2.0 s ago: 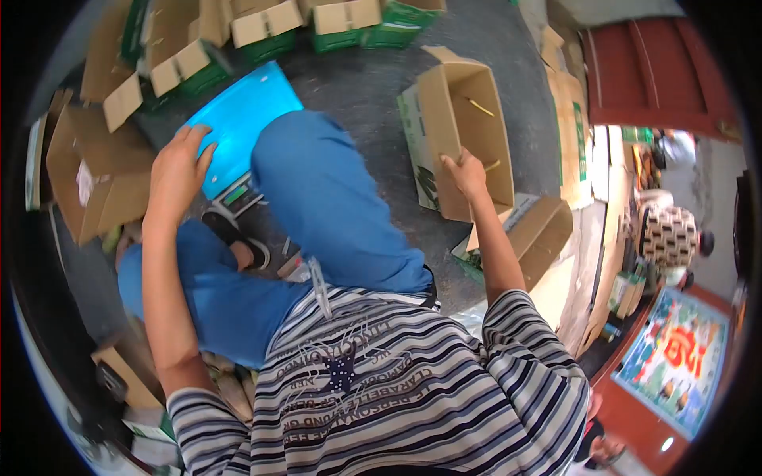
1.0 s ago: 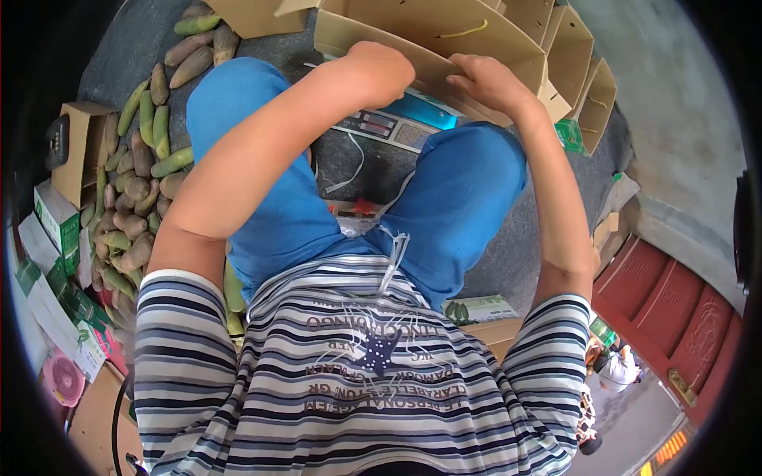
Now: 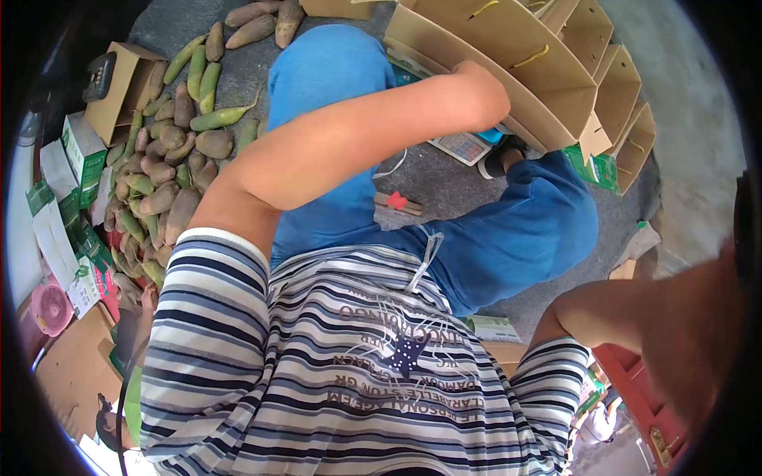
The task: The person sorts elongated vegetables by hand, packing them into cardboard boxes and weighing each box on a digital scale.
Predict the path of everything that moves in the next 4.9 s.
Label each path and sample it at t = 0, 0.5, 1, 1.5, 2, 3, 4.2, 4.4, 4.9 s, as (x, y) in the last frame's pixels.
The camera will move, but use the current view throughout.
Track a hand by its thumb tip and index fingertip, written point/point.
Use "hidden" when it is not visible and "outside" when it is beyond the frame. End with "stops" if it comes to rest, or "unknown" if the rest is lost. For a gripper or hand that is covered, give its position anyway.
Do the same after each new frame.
cardboard box with yellow handles and open flaps: (494, 71) (494, 53) (494, 53) (491, 57) (497, 55) (480, 46) (490, 56) (520, 68) (489, 63)
green radish: hidden hidden hidden (217, 237) (282, 41) hidden hidden hidden hidden
thick brown root vegetable: (181, 214) (181, 214) (181, 214) (181, 214) (181, 214) (176, 224) (277, 34) (476, 11) (492, 73)
left hand: (477, 116)/(476, 110) (305, 61)/(311, 35) (221, 225)/(212, 215) (227, 237)/(217, 216) (269, 57)/(238, 30) (198, 205)/(187, 193) (306, 56)/(248, 18) (489, 17)/outside (322, 39)/(310, 17)

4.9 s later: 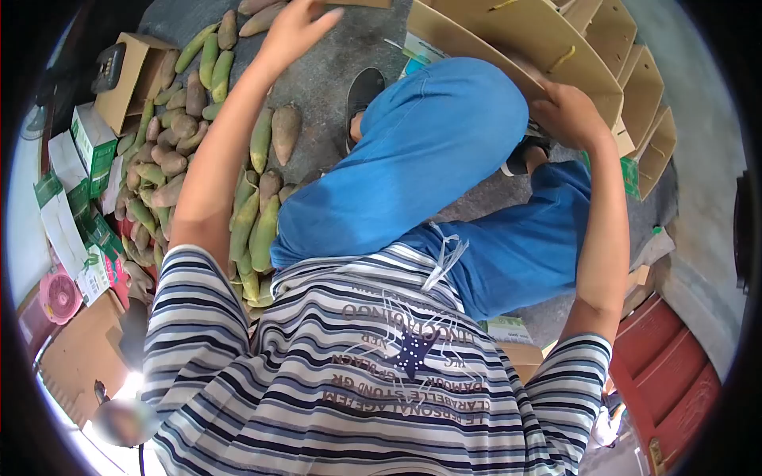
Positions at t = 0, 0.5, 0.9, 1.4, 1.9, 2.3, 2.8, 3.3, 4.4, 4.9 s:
cardboard box with yellow handles and open flaps: (518, 57) (504, 44) (512, 49) (537, 58) (520, 54) (521, 44) (527, 56) (532, 67) (501, 45) (520, 58)
tapered brown root vegetable: (286, 132) (289, 128) (293, 118) outside (482, 43) stops
long green radish: (269, 215) (269, 215) (269, 215) (269, 215) (269, 215) (267, 240) (307, 164) (559, 1) hidden hidden
long green radish: (264, 233) hidden hidden hidden hidden hidden hidden hidden (274, 243) (260, 69)
left hand: (341, 24)/(329, 2) (296, 145)/(271, 141) (298, 111)/(304, 126) (500, 5)/outside (295, 190)/(287, 184) (294, 197)/(289, 195) (293, 173)/(287, 170) outside (280, 222)/(264, 201) (273, 64)/(243, 52)

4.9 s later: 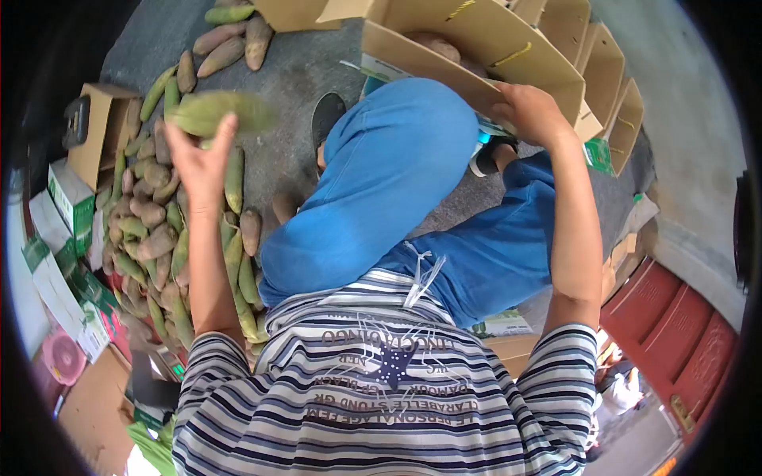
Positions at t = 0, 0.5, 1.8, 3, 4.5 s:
cardboard box with yellow handles and open flaps: (474, 65) (467, 66) hidden (477, 55) (476, 81)
long green radish: (220, 114) (456, 34) stops
short green radish: (235, 178) (235, 178) (235, 178) (252, 165) (502, 73)
left hand: (231, 115)/(200, 107) (434, 43)/(408, 2) unknown

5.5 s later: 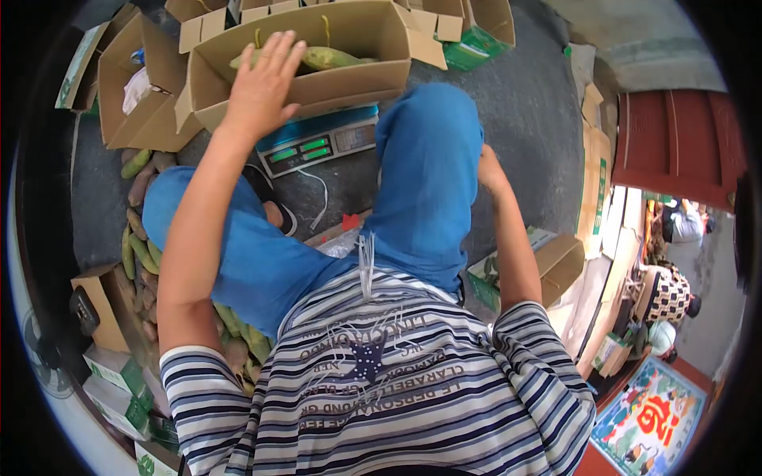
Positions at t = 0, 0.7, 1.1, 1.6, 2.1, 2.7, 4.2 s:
cardboard box with yellow handles and open flaps: (304, 69) (304, 69) (304, 69) (286, 67) (298, 67) (319, 69) (538, 231)
cardboard box with yellow handles and tucked flaps: (482, 31) (482, 31) (482, 31) (482, 31) (482, 31) (482, 31) (495, 19)
left hand: (292, 102)/(301, 42) (342, 113)/(358, 54) (330, 109)/(346, 50) (285, 94)/(285, 92) (285, 98)/(289, 98) (305, 88)/(308, 86) (288, 109)/(285, 94)
right hand: (457, 147)/(454, 140) (332, 24)/(331, 35) (344, 22)/(339, 32) (333, 41)/(338, 36) (315, 18)/(313, 3) (342, 31)/(344, 19) (487, 48)/(488, 45)

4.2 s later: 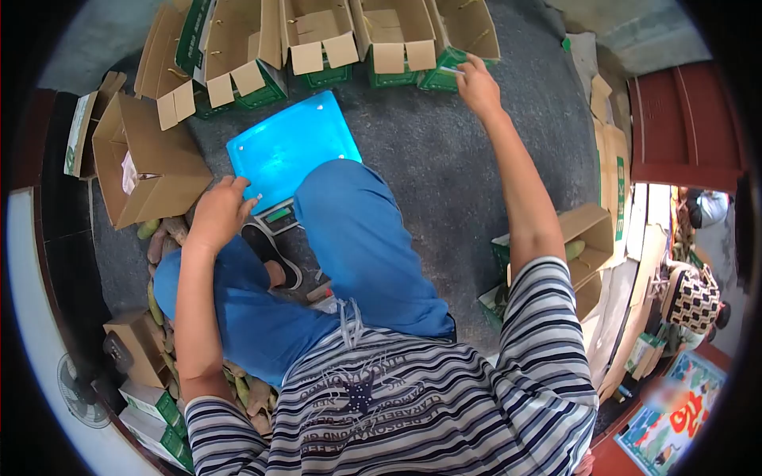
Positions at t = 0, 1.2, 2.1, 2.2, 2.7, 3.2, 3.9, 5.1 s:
cardboard box with yellow handles and tucked flaps: (462, 38) (467, 151) (236, 146) (232, 148) (208, 173) (209, 173) (214, 174) (237, 155)
green radish: hidden hidden hidden hidden (197, 408) (197, 408) (260, 372) (156, 208)
left hand: (250, 203)/(245, 187) (256, 210)/(247, 195) (265, 224)/(255, 219) (263, 224)/(253, 219) (250, 231)/(253, 217) (260, 229)/(261, 215) (243, 354)/(234, 352) (142, 258)/(133, 252)
right hand: (460, 75)/(463, 69) (440, 148)/(454, 146) (269, 159)/(269, 140) (252, 162)/(249, 143) (267, 163)/(265, 153) (271, 162)/(269, 150) (267, 181)/(262, 169) (270, 177)/(268, 165)

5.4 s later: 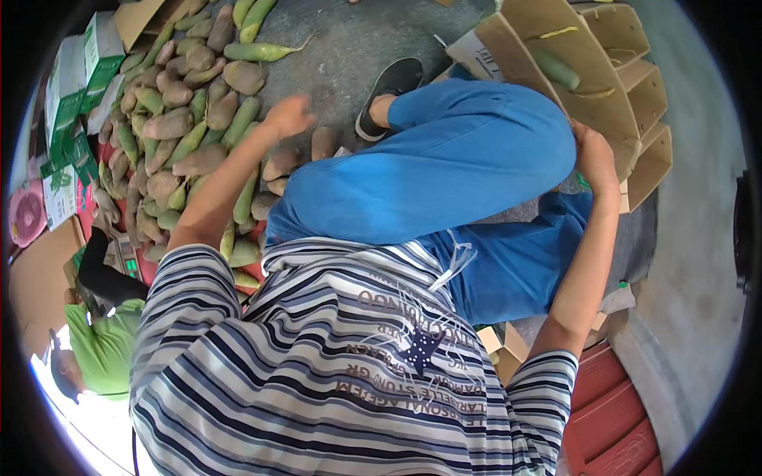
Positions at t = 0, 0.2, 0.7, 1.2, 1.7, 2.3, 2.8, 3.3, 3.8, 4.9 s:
cardboard box with yellow handles and tucked flaps: (560, 77) (554, 72) (554, 67) (582, 92) (552, 69) (568, 77) (597, 111) (551, 67) (548, 71) (575, 94)
small brown root vegetable: (281, 163) (283, 159) (291, 128) (566, 27) hidden hidden hidden hidden hidden hidden
oval brown root vegetable: (223, 111) (223, 111) (223, 111) (223, 111) (223, 111) (234, 145) (594, 61) hidden hidden hidden
slender green radish: (240, 123) (240, 123) (240, 123) (240, 123) (240, 123) (240, 123) (240, 123) (240, 123) (242, 124) (546, 70)
left hand: (316, 117)/(306, 105) (285, 172)/(280, 148) (301, 138)/(283, 119) (558, 47)/outside (215, 154)/(209, 139) (242, 143)/(235, 147) (566, 47)/outside (260, 133)/(248, 122) (250, 157)/(236, 141) (453, 30)/outside

